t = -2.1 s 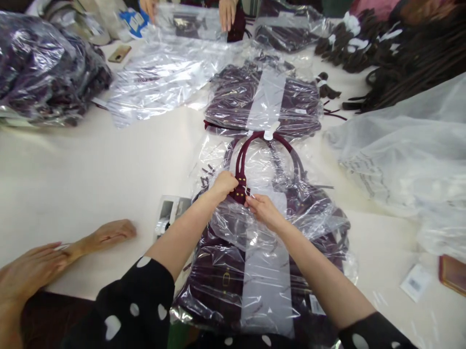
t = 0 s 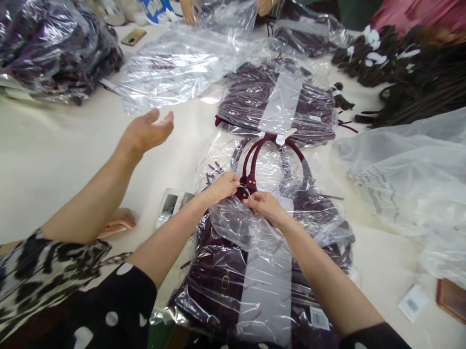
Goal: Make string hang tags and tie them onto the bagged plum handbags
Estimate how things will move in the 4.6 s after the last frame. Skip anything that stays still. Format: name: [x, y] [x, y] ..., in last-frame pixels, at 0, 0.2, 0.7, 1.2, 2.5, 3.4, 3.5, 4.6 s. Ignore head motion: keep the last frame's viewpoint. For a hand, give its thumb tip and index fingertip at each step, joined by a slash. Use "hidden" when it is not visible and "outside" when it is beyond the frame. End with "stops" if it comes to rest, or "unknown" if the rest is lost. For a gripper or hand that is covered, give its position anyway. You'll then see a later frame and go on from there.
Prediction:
plum handbag in clear plastic bag: [266, 252] [266, 252] [266, 252] [266, 252] [266, 252] [266, 252] [266, 252] [267, 264]
white barcode hang tag with string: hidden hidden [266, 219] [240, 210] [241, 202] [231, 195] [231, 195] [196, 205]
left hand: [225, 150]/[221, 154] [222, 132]/[218, 135] [245, 183]/[239, 184] [243, 200]/[234, 205] [237, 221]/[236, 215] [240, 228]/[243, 211] [239, 226]/[240, 209] [181, 212]/[183, 210]
right hand: [243, 201]/[249, 206] [243, 199]/[249, 204] [248, 193]/[252, 200] [244, 206]/[244, 201] [237, 211]/[245, 211] [226, 202]/[232, 208] [225, 203]/[230, 208] [318, 228]/[315, 218]

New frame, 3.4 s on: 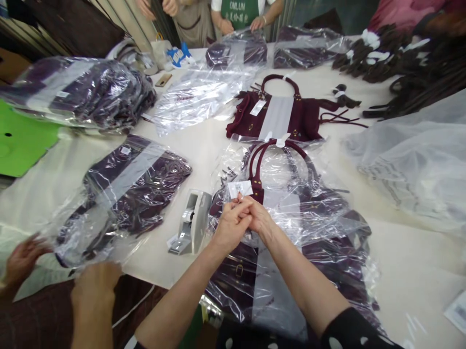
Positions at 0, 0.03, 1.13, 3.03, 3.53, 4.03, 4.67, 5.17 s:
plum handbag in clear plastic bag: [280, 250] [280, 250] [279, 257] hidden [288, 58] [274, 107] stops
plum handbag in clear plastic bag: hidden hidden hidden hidden [269, 183] [269, 183] [281, 241] [295, 264]
white barcode hang tag with string: [240, 189] [239, 189] [211, 195] hidden hidden hidden hidden hidden
left hand: [248, 215]/[250, 202] [247, 213]/[248, 200] [200, 200]/[202, 200] unknown
right hand: [235, 196]/[241, 201] [235, 196]/[240, 201] [318, 212]/[316, 205] unknown

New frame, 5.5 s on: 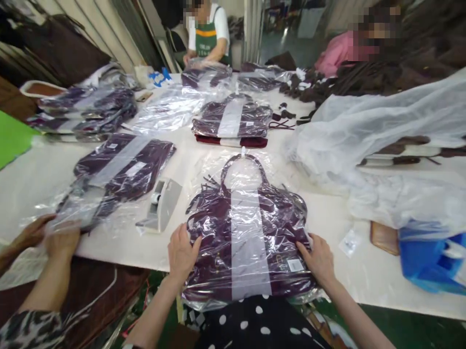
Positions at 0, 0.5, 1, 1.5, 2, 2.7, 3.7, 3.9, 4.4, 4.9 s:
plum handbag in clear plastic bag: [248, 240] [243, 231] [243, 231] [243, 231] [243, 231] [241, 219] [238, 219] [238, 219] [236, 212] [223, 200]
white barcode hang tag with string: [349, 241] [349, 241] [306, 226] [258, 218] [244, 215] [244, 213] [235, 232] [232, 232] [236, 232] [234, 220]
left hand: [198, 235]/[185, 224] [235, 205]/[227, 195] [259, 200]/[258, 206] [247, 194]/[246, 196] [234, 185]/[234, 186] [225, 158]/[225, 150] [209, 203]/[208, 207] [207, 204]/[211, 202] [224, 186]/[221, 186] [222, 182]/[222, 183]
right hand: [297, 239]/[304, 234] [342, 235]/[358, 242] [301, 225]/[299, 214] [253, 221]/[251, 214] [243, 220]/[242, 209] [237, 190]/[238, 200] [221, 206]/[224, 213] [220, 204]/[224, 212] [224, 202]/[227, 211] [222, 192]/[222, 198]

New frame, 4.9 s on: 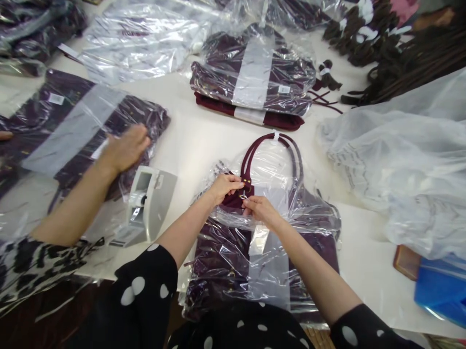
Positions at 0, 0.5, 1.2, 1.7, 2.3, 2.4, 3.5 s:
plum handbag in clear plastic bag: [267, 244] [259, 243] [258, 235] [166, 223] stops
white barcode hang tag with string: [258, 240] [255, 236] [256, 239] [257, 230] hidden hidden [255, 226]
left hand: [245, 185]/[243, 185] [240, 189]/[247, 189] [239, 190]/[243, 190] [225, 180]/[226, 180] [223, 184]/[222, 182] [225, 185]/[224, 182] [230, 188]/[231, 188]
right hand: [244, 200]/[243, 208] [243, 199]/[242, 207] [245, 200]/[243, 208] [242, 200]/[245, 202] [235, 189]/[233, 193] [236, 184]/[235, 189] [237, 189]/[236, 193]

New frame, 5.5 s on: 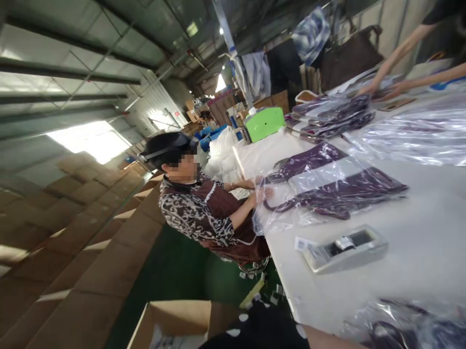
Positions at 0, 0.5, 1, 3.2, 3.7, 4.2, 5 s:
plum handbag in clear plastic bag: [411, 330] [411, 330] [411, 330] outside outside stops

